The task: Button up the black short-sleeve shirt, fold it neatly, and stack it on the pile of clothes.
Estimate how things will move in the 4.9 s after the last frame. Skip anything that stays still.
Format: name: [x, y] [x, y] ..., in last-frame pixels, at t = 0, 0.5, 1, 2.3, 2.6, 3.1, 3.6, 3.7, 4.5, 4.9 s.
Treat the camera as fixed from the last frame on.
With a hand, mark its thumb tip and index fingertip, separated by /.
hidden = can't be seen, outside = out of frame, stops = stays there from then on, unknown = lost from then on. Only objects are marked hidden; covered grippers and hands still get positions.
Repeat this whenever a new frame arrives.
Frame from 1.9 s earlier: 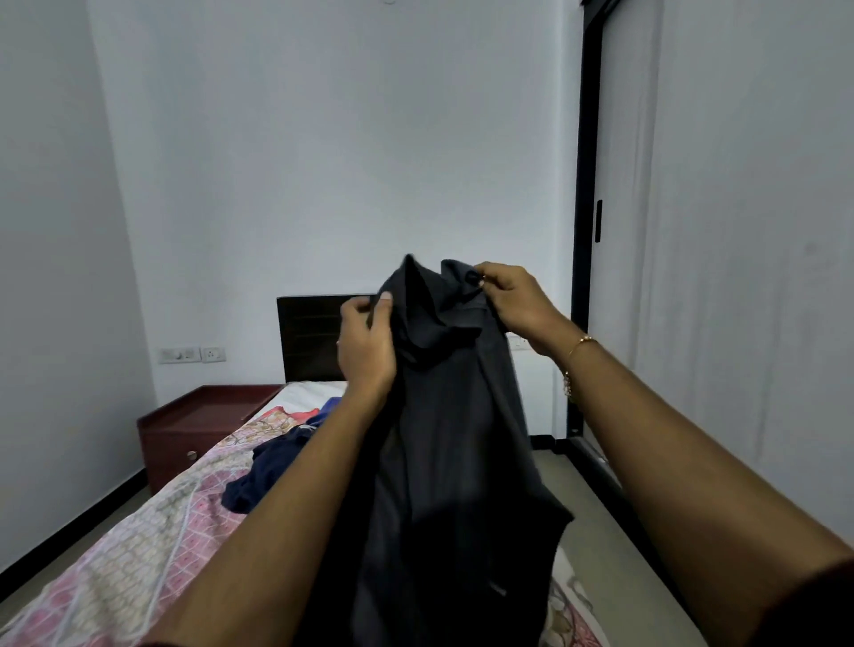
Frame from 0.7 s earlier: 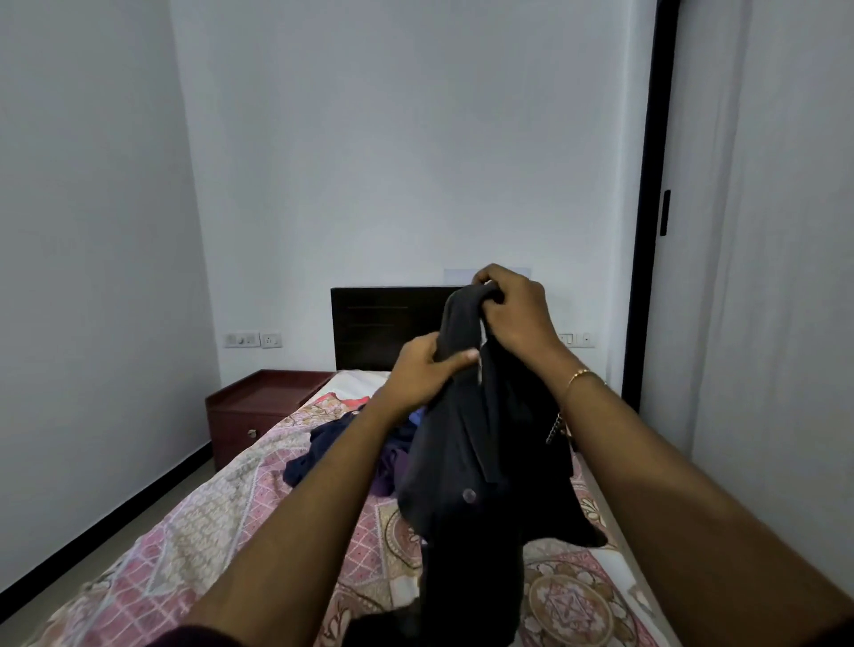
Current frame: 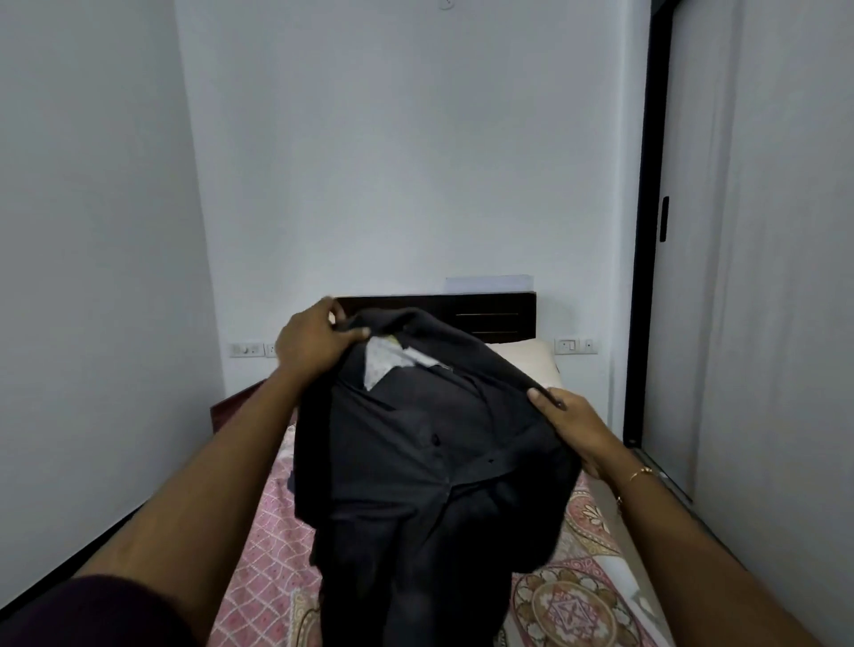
black short-sleeve polo shirt: [427, 474] [446, 528] [461, 534] [479, 447] [514, 358] [446, 506] [445, 577] [446, 584] [456, 581] [455, 586]
left hand: [365, 327]/[341, 329] [390, 384]/[376, 400] [364, 426]/[376, 421] [349, 232]/[366, 253] [335, 69]/[344, 104] [379, 386]/[373, 402] [402, 490]/[405, 491] [411, 504]/[413, 507] [433, 513]/[424, 506] [433, 510]/[428, 506]
right hand: [526, 389]/[526, 414] [555, 405]/[551, 413] [588, 397]/[575, 399] [639, 222]/[608, 253] [716, 39]/[685, 103] [538, 374]/[539, 392] [476, 502]/[474, 499] [476, 513]/[476, 514] [452, 495]/[454, 484] [446, 504]/[449, 496]

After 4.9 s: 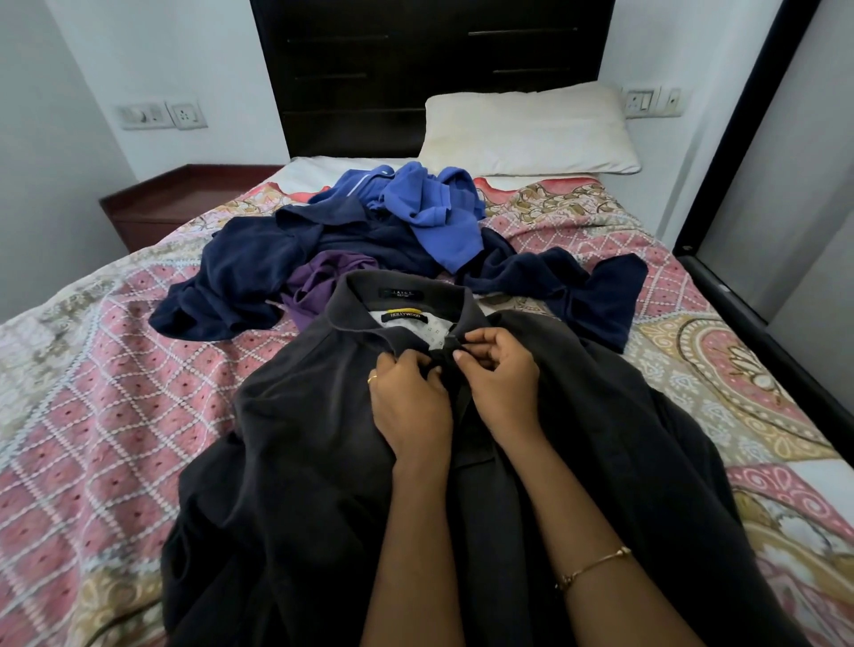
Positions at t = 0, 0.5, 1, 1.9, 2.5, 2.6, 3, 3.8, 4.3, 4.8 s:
black short-sleeve polo shirt: [474, 500] [474, 494] [469, 499] [475, 507] [462, 511] [462, 514] stops
left hand: [429, 361]/[420, 353] [451, 341]/[453, 334] [440, 349]/[449, 338] [425, 345]/[424, 349] [429, 383]/[431, 373] [428, 399]/[437, 393] [442, 413]/[452, 403] [432, 376]/[453, 368] [458, 383]/[456, 365] [455, 384]/[451, 367]
right hand: [457, 351]/[464, 338] [464, 335]/[470, 328] [462, 340]/[450, 333] [459, 352]/[467, 343] [427, 406]/[450, 393] [443, 403]/[455, 391] [439, 392]/[453, 395] [462, 381]/[460, 355] [459, 368]/[486, 338] [473, 352]/[488, 330]

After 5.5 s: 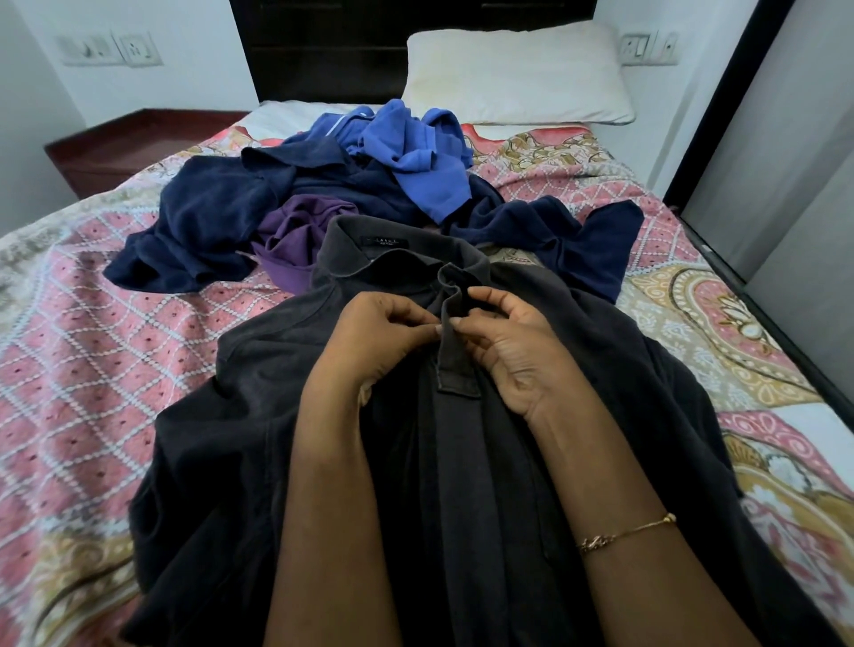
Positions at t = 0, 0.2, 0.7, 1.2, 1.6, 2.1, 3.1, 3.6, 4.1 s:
black short-sleeve polo shirt: [456, 467] [456, 469] [455, 470] [454, 458] [445, 439] [559, 354] hidden hidden hidden
left hand: [442, 327]/[444, 328] [460, 328]/[446, 332] [439, 311]/[433, 324] [380, 303]/[376, 312] [303, 313]/[271, 305] outside unknown
right hand: [444, 323]/[462, 289] [445, 323]/[470, 287] [450, 309]/[485, 278] [499, 309]/[492, 309] [566, 302]/[576, 287] [565, 15]/[543, 37] unknown

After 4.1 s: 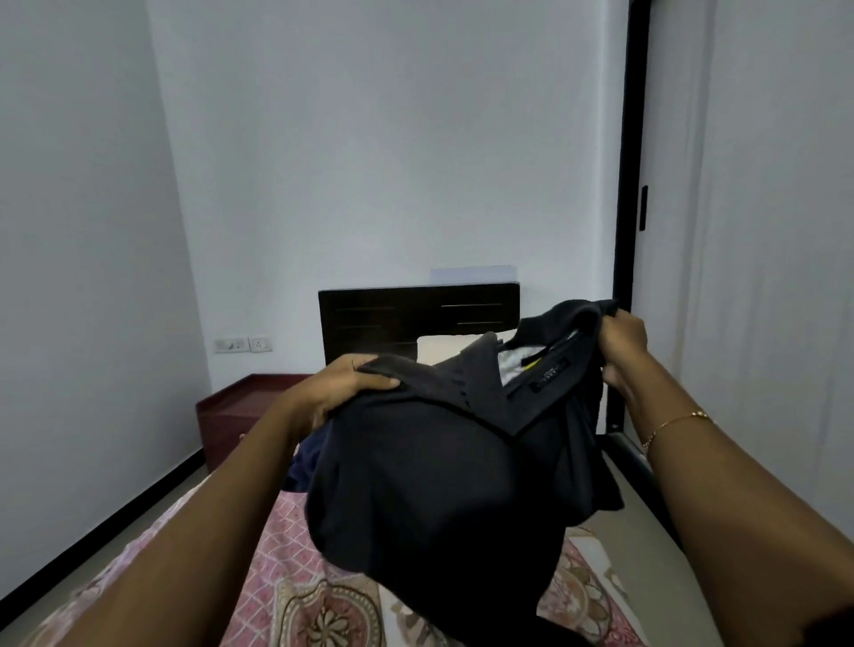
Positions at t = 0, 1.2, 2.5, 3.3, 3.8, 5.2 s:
black short-sleeve polo shirt: [460, 474] [648, 450] [301, 593] [363, 579] [348, 558] [376, 564]
heap of navy, blue and purple clothes: [306, 464] [306, 464] [306, 464] [306, 464] [306, 464] [397, 420]
left hand: [409, 380]/[408, 381] [542, 358]/[552, 358] [84, 631]/[82, 622] [392, 558]/[367, 549] [395, 574]/[372, 554] [381, 575]/[356, 562]
right hand: [595, 327]/[583, 318] [701, 208]/[689, 206] [333, 625]/[342, 610] [474, 518]/[471, 507] [395, 503]/[393, 491] [387, 488]/[387, 503]

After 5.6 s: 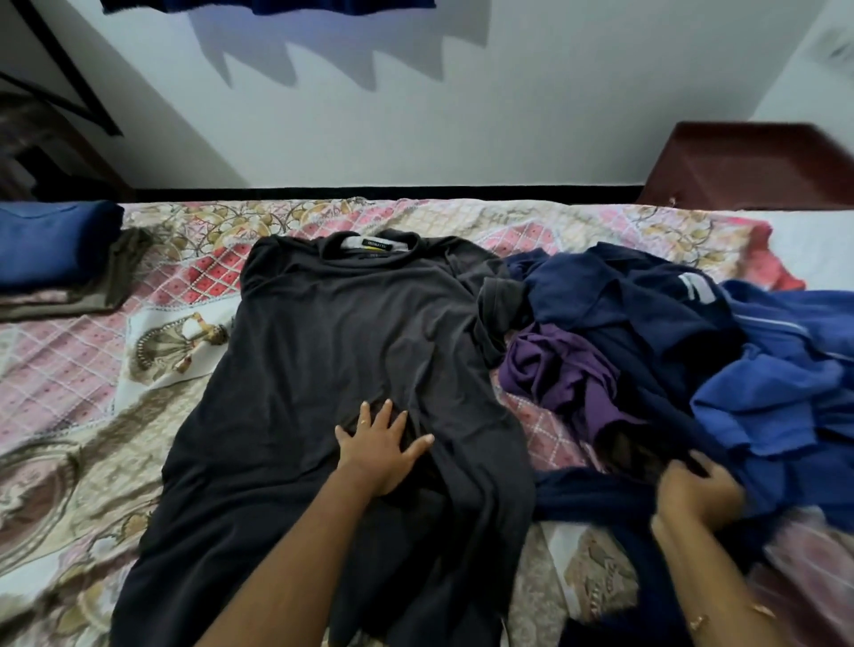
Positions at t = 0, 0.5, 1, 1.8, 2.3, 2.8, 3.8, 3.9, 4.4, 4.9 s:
black short-sleeve polo shirt: [354, 420] [366, 416] [366, 416] [366, 416] [366, 416] [330, 427] [299, 495] [290, 503] [281, 528] [284, 542]
heap of navy, blue and purple clothes: [674, 367] [687, 383] [699, 401] [843, 476] [716, 448] stops
left hand: [428, 435]/[405, 407] [525, 470]/[503, 420] [651, 502]/[627, 435] [606, 460]/[594, 463] [277, 480]/[269, 466] [184, 498]/[193, 497] [89, 609]/[97, 611] [86, 612]/[92, 608] [77, 634]/outside outside/[2, 646]
right hand: [674, 457]/[685, 444] [790, 463]/[798, 468] outside [790, 513]/[767, 503] [467, 509]/[513, 481] [472, 517]/[482, 524] [514, 646]/outside outside outside outside

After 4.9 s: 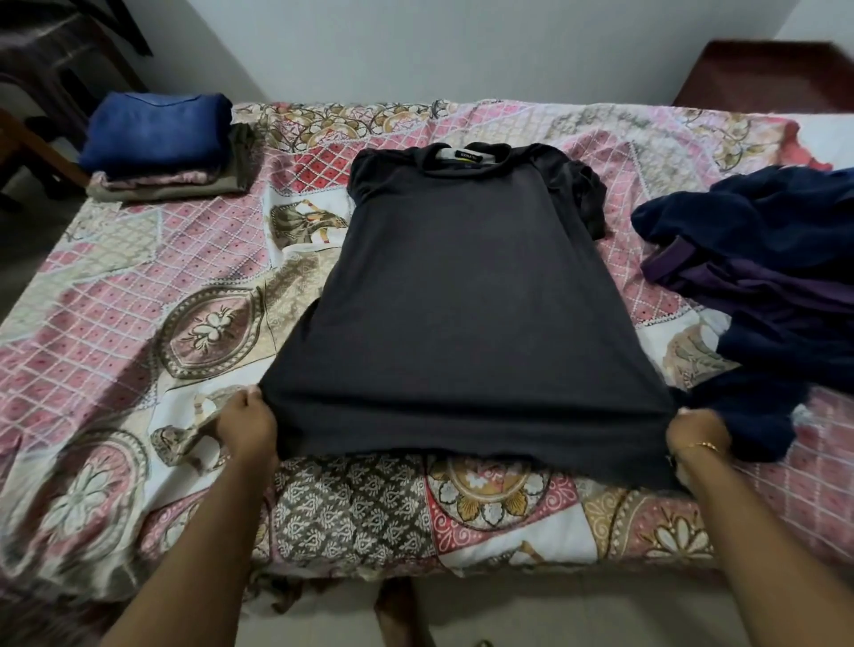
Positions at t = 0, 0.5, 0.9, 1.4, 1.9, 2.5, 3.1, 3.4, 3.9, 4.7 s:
black short-sleeve polo shirt: [474, 313] [469, 340] [473, 343] [467, 330] [472, 273] [458, 253] [444, 255] [451, 253] [448, 250] [492, 254]
left hand: [255, 385]/[268, 397] [259, 434]/[257, 448] [305, 412]/[284, 402] [323, 286]/[326, 296] [365, 218]/[378, 228] [305, 200]/[268, 177] [364, 163]/[357, 152] [361, 155]/[355, 158] [450, 166]/[453, 165] [549, 140]/[546, 141]
right hand: [679, 415]/[685, 424] [668, 457]/[679, 460] [644, 437]/[649, 420] [533, 317]/[537, 303] [402, 212]/[404, 213] [378, 208]/[380, 194] [408, 162]/[410, 161] [410, 168]/[404, 154] [489, 163]/[484, 164] [672, 195]/[670, 194]

